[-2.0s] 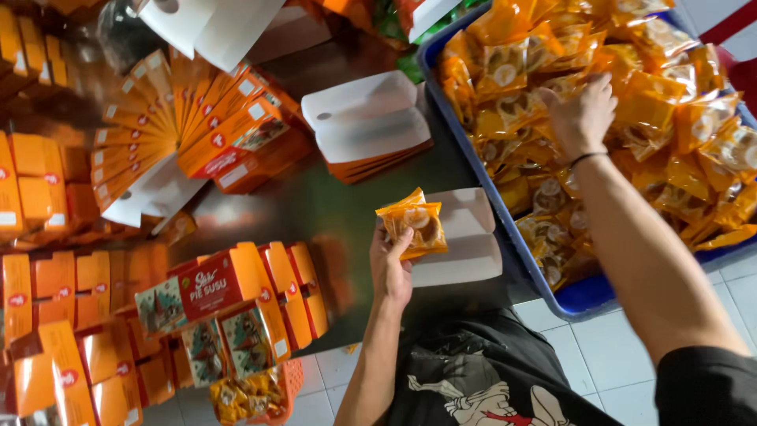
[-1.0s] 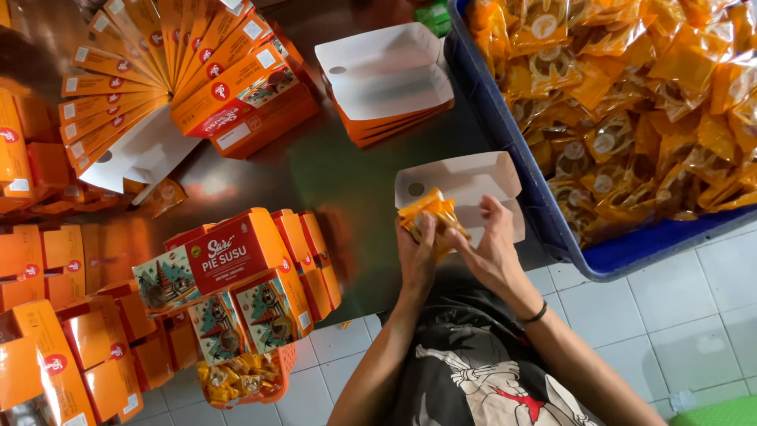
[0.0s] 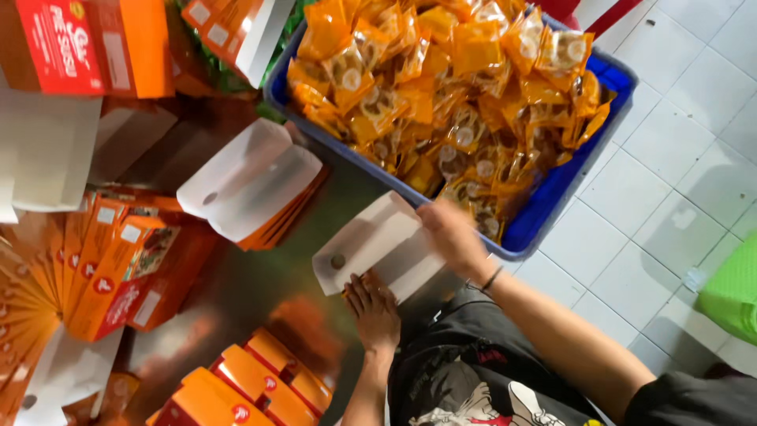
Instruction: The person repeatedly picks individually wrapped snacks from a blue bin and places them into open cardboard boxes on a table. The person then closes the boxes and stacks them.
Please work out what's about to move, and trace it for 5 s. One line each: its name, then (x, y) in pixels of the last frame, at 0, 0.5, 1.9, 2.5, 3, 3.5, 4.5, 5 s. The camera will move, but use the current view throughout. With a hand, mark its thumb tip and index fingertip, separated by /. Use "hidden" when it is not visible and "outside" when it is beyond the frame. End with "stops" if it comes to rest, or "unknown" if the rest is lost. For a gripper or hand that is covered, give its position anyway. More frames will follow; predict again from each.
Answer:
bunch of orange wrapped snacks: hidden hidden (421, 225) (430, 240) (465, 225) (400, 262) (398, 286) (393, 276)
left hand: (389, 301)/(366, 280) (405, 137)/(409, 144) (395, 223)/(406, 203) (420, 256)/(418, 237) (411, 202)/(457, 206) (373, 280)/(362, 264) (389, 314)/(377, 300) (390, 308)/(363, 288)
right hand: (430, 228)/(419, 226) (482, 154)/(488, 160) (453, 281)/(432, 251) (467, 223)/(467, 212) (510, 218)/(525, 228) (434, 272)/(434, 222) (385, 284)/(389, 270) (397, 282)/(407, 247)

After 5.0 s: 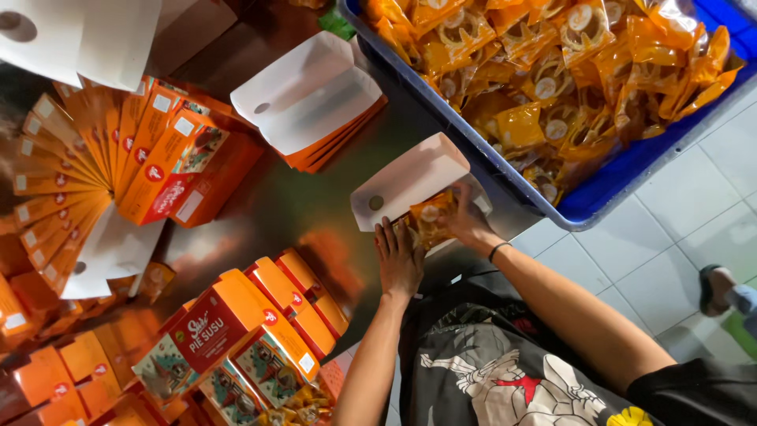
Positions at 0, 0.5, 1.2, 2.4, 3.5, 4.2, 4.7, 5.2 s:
orange Pie Susu box: (420, 199) (420, 199) (420, 199) (420, 199) (420, 199) (420, 199) (420, 199) (383, 219)
bunch of orange wrapped snacks: (433, 220) (444, 208) hidden hidden hidden (395, 242) stops
bunch of orange wrapped snacks: hidden hidden hidden (468, 183) (433, 226) (433, 219) (427, 224) (427, 216)
left hand: (424, 250)/(400, 225) (442, 231)/(430, 202) (508, 163)/(507, 120) (437, 189)/(460, 170) (416, 238)/(408, 223) (406, 264)/(380, 240) (406, 264)/(380, 239) (402, 263)/(368, 242)
right hand: (436, 226)/(453, 193) (442, 225)/(435, 210) (622, 75)/(647, 21) (515, 222)/(493, 216) (426, 236)/(453, 199) (424, 223)/(439, 202) (411, 230)/(429, 196) (420, 247)/(398, 229)

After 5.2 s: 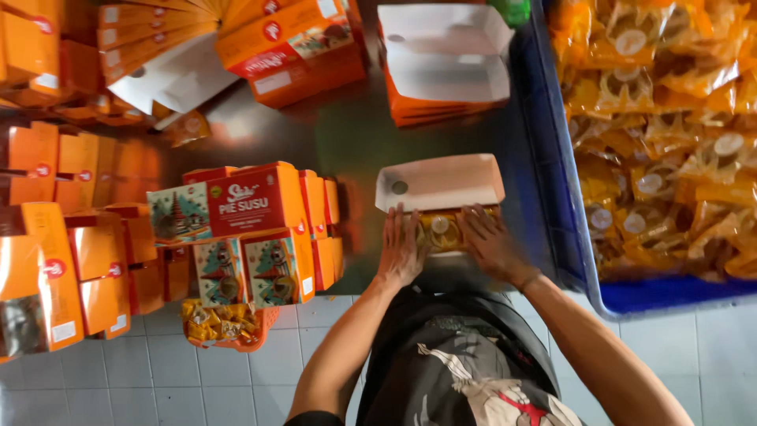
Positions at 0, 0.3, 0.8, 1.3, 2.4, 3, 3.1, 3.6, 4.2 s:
orange Pie Susu box: (440, 204) (453, 203) (454, 228) (438, 224) (255, 270) stops
orange Pie Susu box: (445, 54) (445, 54) (445, 54) (445, 54) (445, 54) (447, 59) (451, 51) (466, 211) (465, 209)
left hand: (433, 252)/(418, 215) (371, 188)/(390, 200) (405, 233)/(404, 209) (433, 252)/(432, 211) (231, 281)/(209, 263) (238, 300)/(231, 294) (294, 318)/(301, 317) (450, 233)/(445, 207) (615, 108)/(603, 117)
right hand: (462, 247)/(453, 220) (546, 179)/(504, 185) (489, 222)/(491, 207) (462, 256)/(450, 210) (267, 306)/(235, 270) (447, 110)/(441, 117) (450, 105)/(448, 105) (445, 264)/(442, 256) (676, 128)/(649, 153)

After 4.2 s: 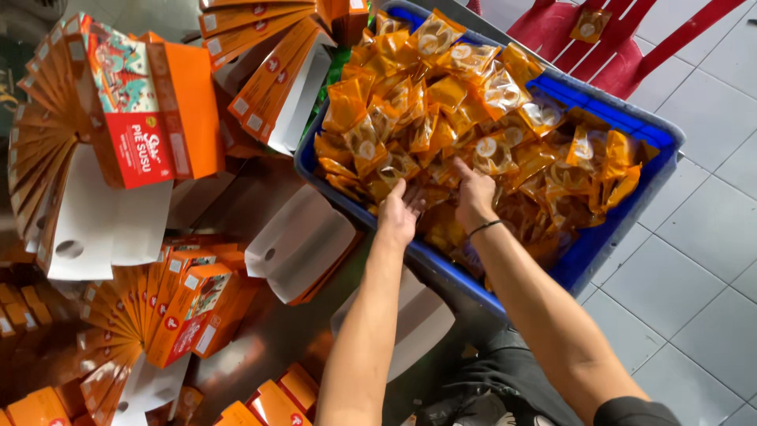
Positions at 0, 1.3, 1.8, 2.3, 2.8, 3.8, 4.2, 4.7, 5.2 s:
orange Pie Susu box: (402, 322) (402, 322) (402, 322) (384, 329) (384, 314) stops
bunch of orange wrapped snacks: hidden (374, 336) (360, 371) (396, 338) (390, 354) (386, 351) stops
bunch of orange wrapped snacks: hidden hidden hidden hidden hidden (466, 178) (505, 203) (443, 271) (322, 374)
left hand: (405, 181)/(412, 184) (365, 345)/(361, 329) (338, 386)/(331, 376) (355, 380)/(333, 367) (376, 372)/(378, 361) (454, 236)/(446, 224) (473, 224)/(425, 219) (440, 257)/(462, 246) (387, 311)/(395, 297)
right hand: (451, 161)/(465, 176) (452, 275)/(455, 269) (387, 343)/(387, 343) (387, 345)/(406, 330) (409, 347)/(386, 346) (484, 183)/(499, 194) (529, 215)/(538, 221) (487, 250)/(487, 237) (416, 293)/(420, 283)

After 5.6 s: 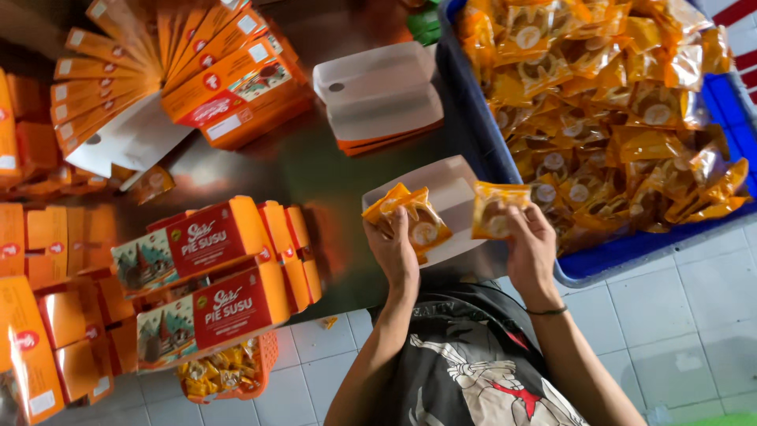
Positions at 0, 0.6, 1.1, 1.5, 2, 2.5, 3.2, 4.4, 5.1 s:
orange Pie Susu box: (432, 207) (432, 207) (432, 207) (432, 207) (432, 207) (432, 207) (432, 207) (432, 207) (411, 223)
bunch of orange wrapped snacks: (408, 219) (421, 231) (413, 238) (428, 238) (425, 240) stops
bunch of orange wrapped snacks: hidden hidden hidden hidden hidden hidden (562, 172) (465, 233) (448, 235)
left hand: (402, 213)/(383, 211) (370, 236)/(383, 233) (411, 245)/(406, 237) (416, 258)/(398, 232) (419, 263)/(411, 235) (572, 204)/(578, 192) (571, 178)/(551, 160) (431, 253)/(413, 225) (368, 256)/(359, 240)
right hand: (511, 214)/(508, 212) (440, 235)/(445, 231) (405, 252)/(411, 240) (427, 241)/(446, 228) (430, 254)/(450, 240) (584, 196)/(578, 172) (596, 235)/(601, 221) (457, 244)/(477, 234) (471, 227)/(476, 213)

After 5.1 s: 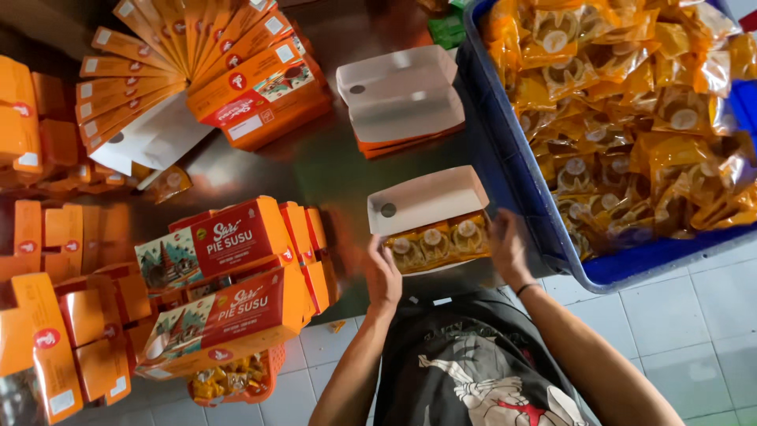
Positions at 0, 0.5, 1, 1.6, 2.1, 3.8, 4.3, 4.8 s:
orange Pie Susu box: (219, 322) (219, 322) (219, 322) (263, 291) (271, 294) (271, 294) hidden hidden
orange Pie Susu box: (431, 221) (440, 237) (438, 238) (308, 151) (280, 270) (198, 242) stops
orange Pie Susu box: (400, 96) (400, 96) (400, 96) (400, 96) (400, 96) (397, 87) (441, 194) (494, 194)
left hand: (388, 255)/(379, 239) (400, 247)/(393, 232) (418, 260)/(415, 231) (292, 329)/(255, 322) (257, 373)/(264, 369) unknown
right hand: (492, 227)/(497, 212) (466, 231)/(467, 217) (455, 264)/(439, 221) (334, 230)/(282, 162) (229, 242)/(145, 292) (414, 136)/(404, 132) (442, 251)/(435, 249) (625, 137)/(629, 131)

